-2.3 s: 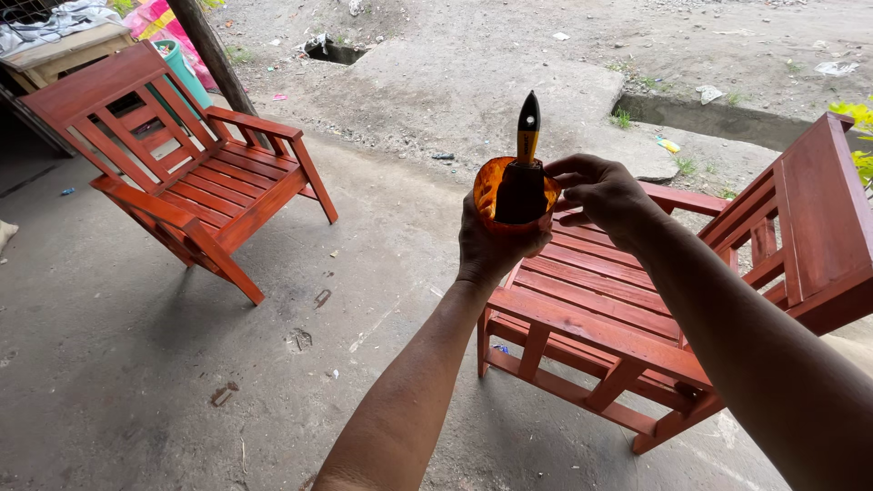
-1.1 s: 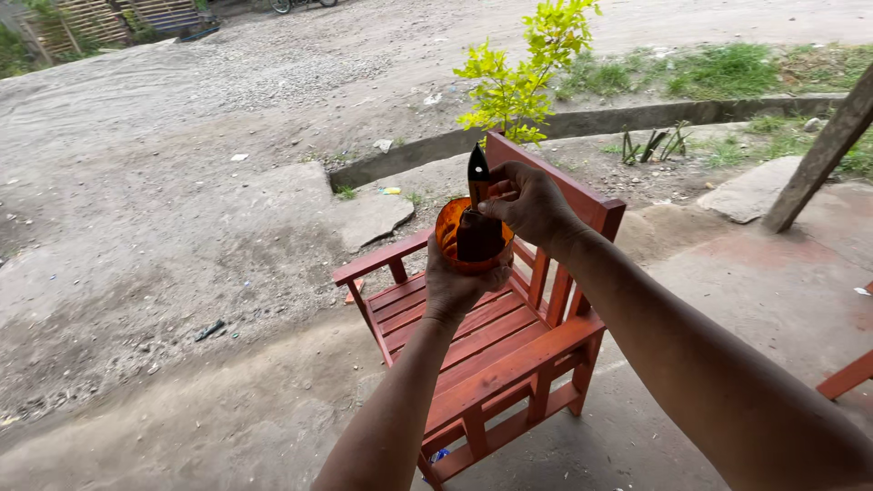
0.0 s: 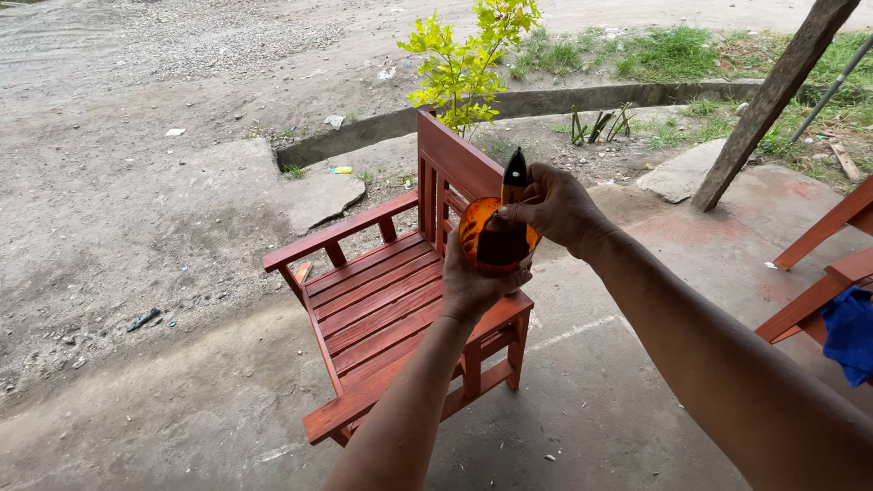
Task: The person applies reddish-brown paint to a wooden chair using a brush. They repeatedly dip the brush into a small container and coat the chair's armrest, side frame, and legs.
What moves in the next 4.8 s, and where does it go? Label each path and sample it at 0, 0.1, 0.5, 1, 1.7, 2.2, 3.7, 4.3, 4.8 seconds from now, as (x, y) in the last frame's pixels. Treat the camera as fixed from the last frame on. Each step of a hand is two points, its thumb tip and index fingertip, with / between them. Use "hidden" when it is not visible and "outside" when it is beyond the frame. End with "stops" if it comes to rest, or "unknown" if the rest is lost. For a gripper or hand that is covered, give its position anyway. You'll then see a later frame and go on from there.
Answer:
orange cut plastic bottle paint container: (496, 239) (500, 242) (495, 227) (494, 237) (575, 249) (557, 252) (484, 255) (468, 286) (449, 309)
cloth-wrapped paintbrush with yellow and black handle: (509, 209) (510, 211) (510, 199) (510, 212) (604, 228) (577, 229) (497, 216) (480, 267) (457, 286)
left hand: (529, 272)/(480, 225) (531, 276)/(483, 224) (524, 264)/(481, 216) (521, 275)/(483, 219) (604, 296)/(559, 224) (587, 295)/(543, 228) (513, 280)/(467, 231) (499, 295)/(456, 268) (475, 318)/(442, 292)
right hand: (493, 210)/(500, 187) (493, 213)/(499, 188) (488, 203)/(499, 183) (489, 203)/(502, 195) (584, 213)/(599, 206) (561, 226)/(570, 208) (501, 229)/(498, 212) (483, 274)/(477, 265) (458, 294)/(450, 285)

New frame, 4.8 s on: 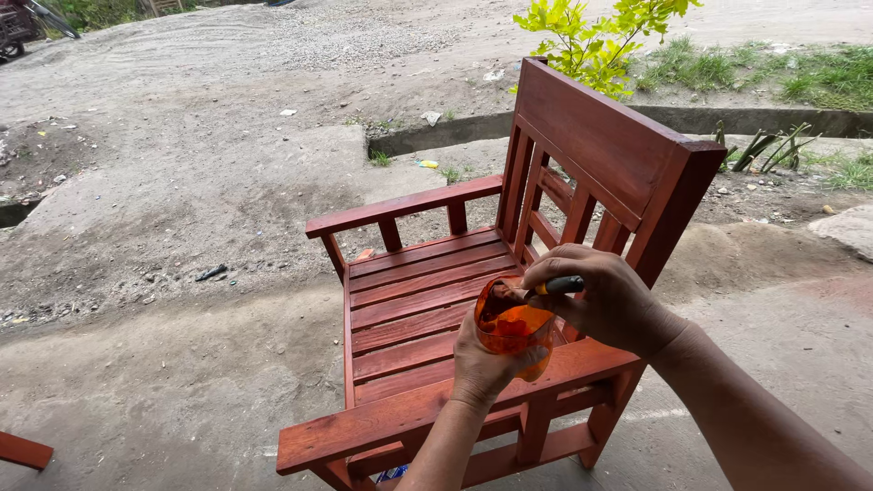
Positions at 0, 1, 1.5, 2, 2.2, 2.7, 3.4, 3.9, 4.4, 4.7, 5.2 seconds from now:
orange cut plastic bottle paint container: (514, 326) (513, 411) (455, 452) (413, 465) (419, 464) (424, 469) (411, 478) (425, 473) (431, 479) stops
cloth-wrapped paintbrush with yellow and black handle: (532, 291) (538, 362) (466, 419) (427, 457) (434, 459) (439, 479) outside outside outside outside (454, 483)
left hand: (550, 346)/(509, 301) (537, 443)/(513, 365) (484, 484)/(450, 407) (451, 483)/(397, 436) (453, 490)/(396, 434) outside/(411, 442) outside/(415, 452) outside/(427, 454) outside/(432, 459) outside/(431, 460) outside/(417, 460)
right hand: (531, 304)/(522, 287) (529, 378)/(524, 354) (465, 441)/(465, 419) (431, 481)/(415, 471) (438, 480)/(421, 470) outside/(427, 488) outside outside outside outside outside/(442, 483)

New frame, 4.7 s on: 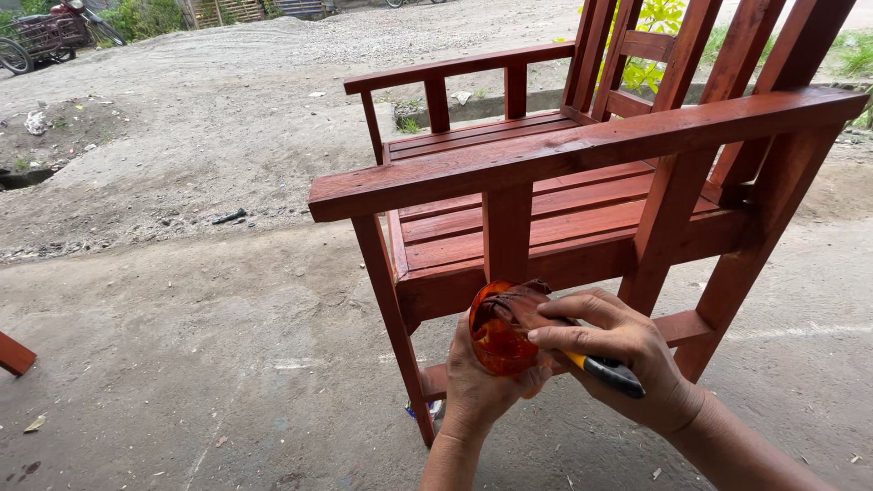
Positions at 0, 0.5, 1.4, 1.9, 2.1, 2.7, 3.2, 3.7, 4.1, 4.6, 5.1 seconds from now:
orange cut plastic bottle paint container: (505, 336) (497, 336) (450, 308) (388, 322) (382, 323) (473, 291) (569, 269) (637, 264) (629, 268) (623, 273) (623, 287)
cloth-wrapped paintbrush with yellow and black handle: (559, 341) (549, 312) (552, 249) (430, 232) (389, 220) (540, 194) (694, 167) (823, 156) (872, 157) outside (727, 216)
left hand: (555, 360)/(504, 309) (542, 368)/(484, 311) (496, 336)/(430, 281) (431, 341)/(369, 303) (424, 342)/(365, 306) (520, 308)/(452, 267) (621, 299)/(545, 247) (692, 298)/(606, 241) (680, 300)/(605, 243) (674, 306)/(602, 248) (669, 316)/(599, 254)
right hand: (543, 365)/(528, 339) (539, 329)/(532, 311) (571, 232)/(563, 229) (437, 246)/(434, 226) (390, 235)/(389, 214) (542, 205)/(546, 186) (694, 176)/(707, 160) (822, 161)/(849, 149) outside outside (728, 227)/(728, 204)

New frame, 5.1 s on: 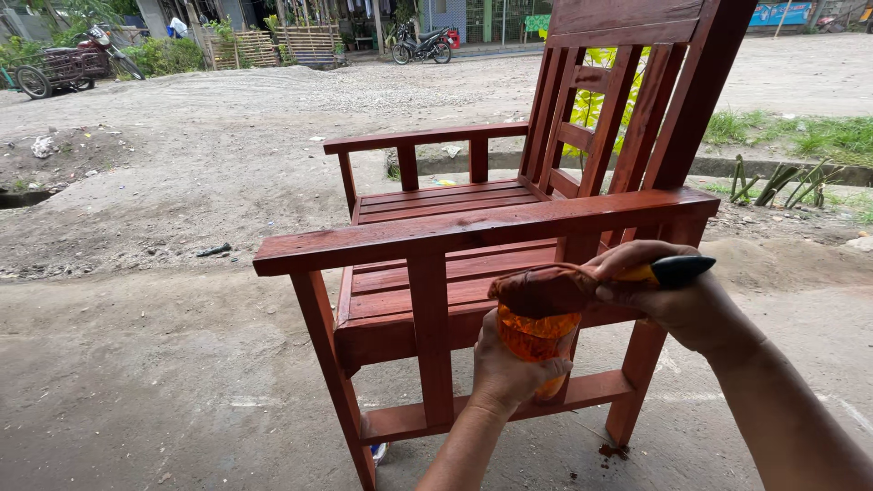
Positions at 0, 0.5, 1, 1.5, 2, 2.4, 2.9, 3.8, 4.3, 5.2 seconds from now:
orange cut plastic bottle paint container: (537, 338) (533, 341) (521, 348) (536, 344) (516, 345) (490, 354) (412, 375) (320, 412) stops
cloth-wrapped paintbrush with yellow and black handle: (600, 282) (577, 306) (579, 315) (732, 284) (765, 239) (738, 231) (485, 276) (402, 312) (388, 323) (401, 395)
left hand: (574, 366)/(520, 308) (565, 373)/(517, 311) (555, 380)/(505, 325) (573, 374)/(520, 319) (552, 377)/(501, 319) (526, 381)/(475, 323) (446, 403)/(400, 352) (357, 426)/(310, 397) (358, 418)/(309, 392) (356, 425)/(301, 398)
right hand: (602, 291)/(600, 273) (578, 327)/(575, 322) (578, 329)/(575, 325) (758, 286)/(768, 277) (766, 235)/(777, 235) (725, 226)/(735, 229) (461, 286)/(463, 287) (418, 300)/(417, 300) (382, 323)/(384, 315) (405, 406)/(408, 400)

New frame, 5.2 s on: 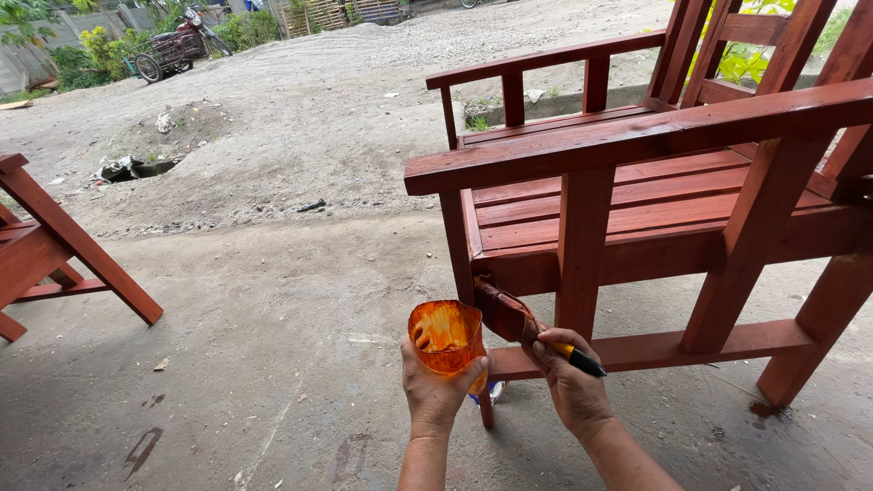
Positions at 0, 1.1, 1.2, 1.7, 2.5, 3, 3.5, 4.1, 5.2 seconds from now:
cloth-wrapped paintbrush with yellow and black handle: (535, 331) (534, 361) (532, 355) (533, 357) (549, 346) (534, 363) (522, 360) (527, 361) (520, 359)
right hand: (539, 343)/(543, 337) (531, 362)/(535, 363) (526, 358)/(528, 359) (524, 365)/(525, 366) (545, 352)/(548, 356) (528, 374)/(530, 376) (514, 359)/(515, 357) (522, 357)/(524, 351) (511, 359)/(513, 358)

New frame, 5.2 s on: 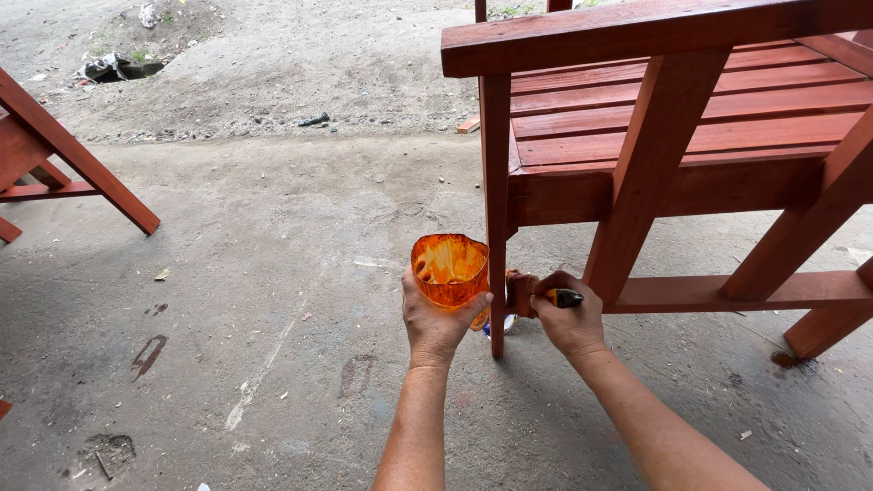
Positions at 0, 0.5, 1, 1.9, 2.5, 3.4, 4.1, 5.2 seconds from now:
orange cut plastic bottle paint container: (450, 273) (445, 274) (441, 279) (435, 277) (429, 266) (437, 256) (442, 255) (452, 253)
cloth-wrapped paintbrush with yellow and black handle: (540, 293) (542, 290) (511, 337) (501, 344) (522, 244) (548, 135) (621, 247) (572, 242)
left hand: (497, 289)/(431, 254) (493, 287)/(425, 256) (484, 297)/(420, 262) (478, 294)/(405, 258) (482, 275)/(405, 243) (492, 264)/(408, 229) (497, 269)/(416, 232) (508, 271)/(417, 227)
right hand: (530, 293)/(532, 292) (539, 297)/(539, 295) (517, 354)/(515, 353) (511, 358)/(504, 358) (524, 259)/(521, 255) (555, 167)/(537, 161) (611, 261)/(612, 255) (565, 267)/(571, 264)

